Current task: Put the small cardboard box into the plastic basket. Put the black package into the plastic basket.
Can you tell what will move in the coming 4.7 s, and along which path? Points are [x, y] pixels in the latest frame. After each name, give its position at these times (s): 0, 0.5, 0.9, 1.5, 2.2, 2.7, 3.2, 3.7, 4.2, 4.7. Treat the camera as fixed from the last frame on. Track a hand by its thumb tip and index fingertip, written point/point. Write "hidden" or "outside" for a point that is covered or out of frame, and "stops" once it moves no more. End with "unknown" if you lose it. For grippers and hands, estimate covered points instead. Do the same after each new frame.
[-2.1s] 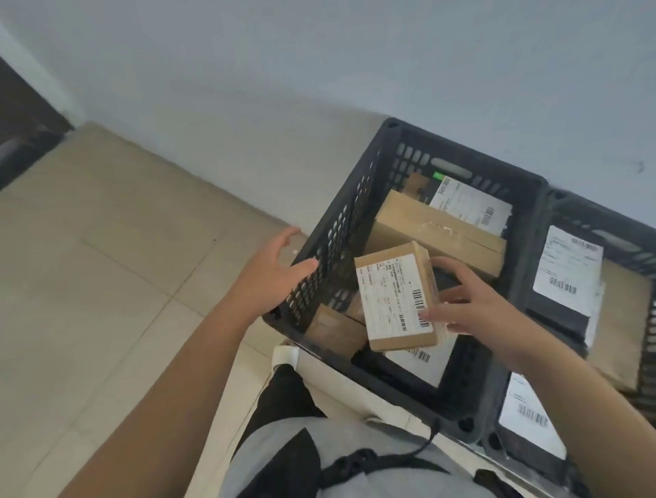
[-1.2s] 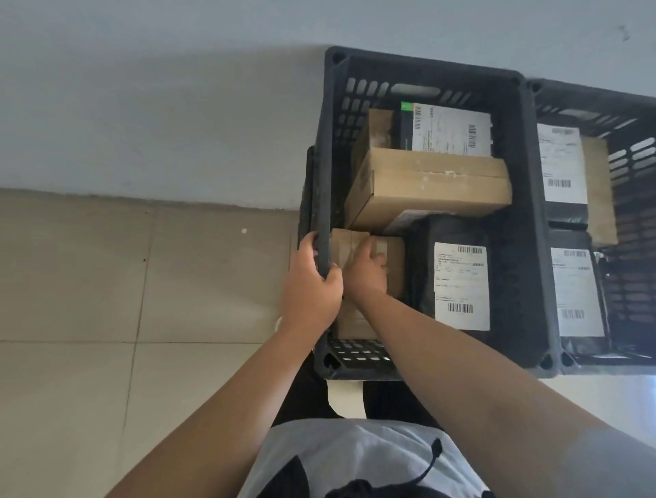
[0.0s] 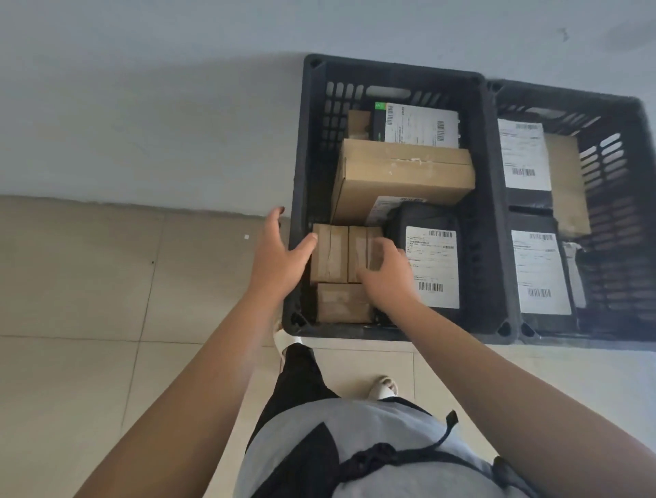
left hand: [316, 232]/[286, 205] [513, 348]/[526, 334] outside outside outside outside outside outside outside outside
right hand: [362, 270]/[376, 237] [555, 346]/[552, 334] outside outside outside outside outside outside outside outside

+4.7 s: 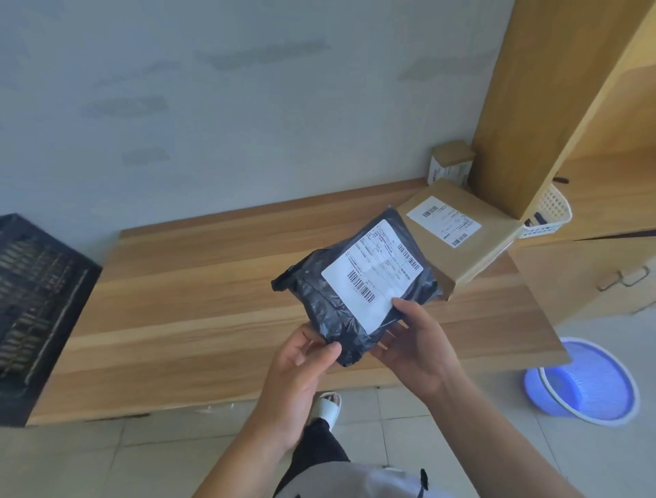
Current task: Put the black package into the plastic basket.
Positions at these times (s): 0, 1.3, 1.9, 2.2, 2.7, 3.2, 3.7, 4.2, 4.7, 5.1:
black plastic package with white label: [361, 284] [406, 361] [348, 396] [207, 476] outside outside outside outside outside outside
left hand: [342, 346]/[338, 339] [382, 434]/[355, 338] outside/[292, 384] outside/[136, 478] outside outside outside outside outside outside
right hand: [388, 304]/[374, 295] [465, 383]/[440, 322] [413, 446]/[399, 354] outside/[240, 417] outside outside outside outside outside outside

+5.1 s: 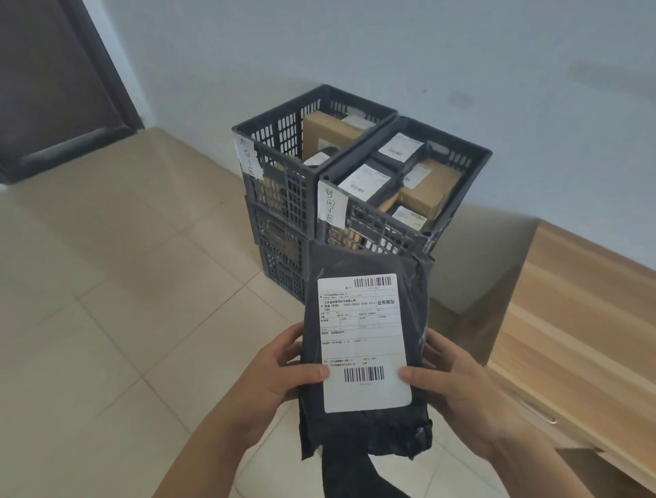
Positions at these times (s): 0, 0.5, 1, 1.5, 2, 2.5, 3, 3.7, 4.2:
black plastic package with white label: [366, 349] [368, 198] [381, 142] [404, 167] [408, 196] [410, 197] [410, 197] [410, 189] [407, 191]
left hand: [332, 370]/[323, 326] [344, 211]/[338, 197] [364, 152]/[369, 154] [401, 181]/[400, 180] [397, 213]/[405, 201] [422, 229]/[432, 218] [417, 237]/[431, 227] [421, 230]/[432, 218] [415, 230]/[429, 218]
right hand: [399, 379]/[393, 333] [387, 226]/[386, 209] [421, 161]/[417, 162] [441, 211]/[456, 230] [445, 211]/[457, 229] [444, 213]/[455, 231] [444, 213]/[453, 231] stops

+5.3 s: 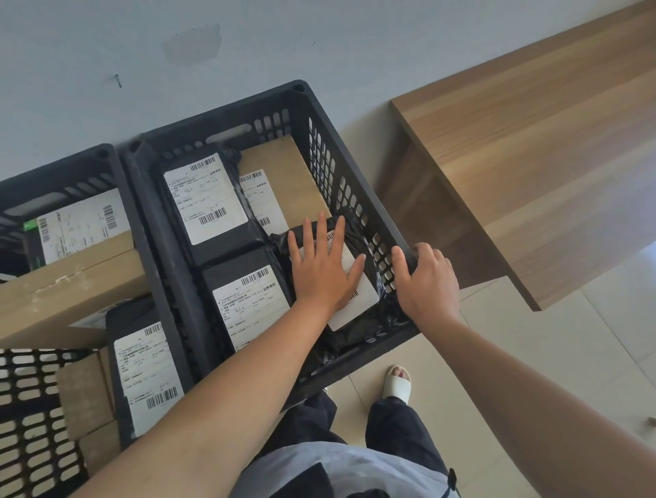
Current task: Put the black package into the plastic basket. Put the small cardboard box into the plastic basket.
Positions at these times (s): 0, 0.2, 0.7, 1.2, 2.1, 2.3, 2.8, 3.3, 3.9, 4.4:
black plastic package with white label: [333, 284] [336, 281] [333, 273] [321, 238] [275, 166] [276, 170] [283, 171] stops
left hand: [361, 252]/[337, 217] [361, 252]/[337, 216] [379, 290]/[315, 262] [366, 248]/[305, 222] [315, 156]/[292, 129] [317, 166]/[298, 144] [380, 243]/[389, 244] [571, 294]/[592, 299] outside outside
right hand: [397, 248]/[411, 252] [396, 248]/[408, 252] [394, 248]/[406, 253] [399, 247]/[406, 254] [395, 249]/[403, 256] [396, 250]/[403, 258] [398, 250]/[401, 250] [615, 301]/[589, 301] outside outside

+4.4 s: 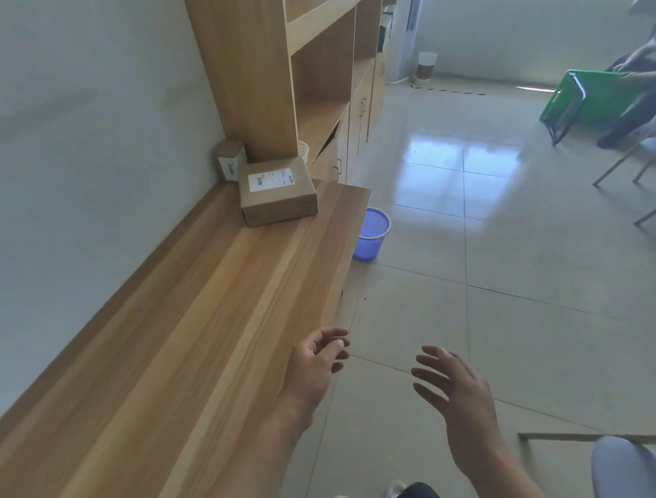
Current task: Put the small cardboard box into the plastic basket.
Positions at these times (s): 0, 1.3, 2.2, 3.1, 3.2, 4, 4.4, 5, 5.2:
small cardboard box with wraparound label: [231, 160] [237, 145] [221, 142] [366, 145] [369, 142] [500, 391] outside outside hidden
left hand: [337, 345]/[346, 337] [256, 150]/[237, 147] [239, 143]/[213, 134] [396, 135]/[356, 158] [404, 133]/[357, 152] [602, 406]/[577, 476] outside unknown
right hand: [437, 353]/[420, 352] [365, 142]/[359, 145] [343, 128]/[339, 130] [388, 110]/[363, 101] [395, 102]/[364, 100] [512, 315]/[486, 342] outside unknown

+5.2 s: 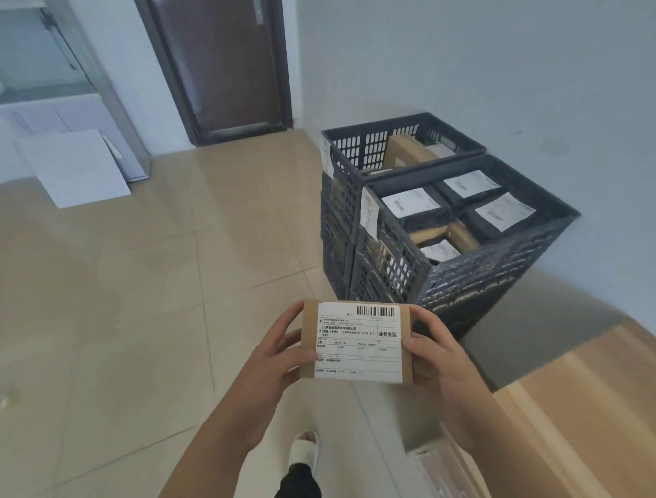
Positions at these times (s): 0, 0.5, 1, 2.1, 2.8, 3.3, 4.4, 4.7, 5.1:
small cardboard box with wraparound label: [357, 342] [337, 232] [337, 158] [389, 142] [362, 171] stops
left hand: [319, 360]/[312, 301] [303, 217]/[309, 193] [322, 137]/[324, 124] [364, 123]/[369, 112] [359, 140]/[368, 129] [358, 140]/[369, 129] [383, 114]/[390, 120] [384, 143]/[389, 149] [389, 215]/[393, 224]
right hand: [399, 338]/[393, 312] [368, 228]/[364, 209] [363, 148]/[362, 147] [376, 128]/[401, 133] [353, 155]/[378, 161] [354, 158]/[379, 162] [370, 144]/[379, 154] [390, 160]/[394, 163] [395, 243]/[395, 240]

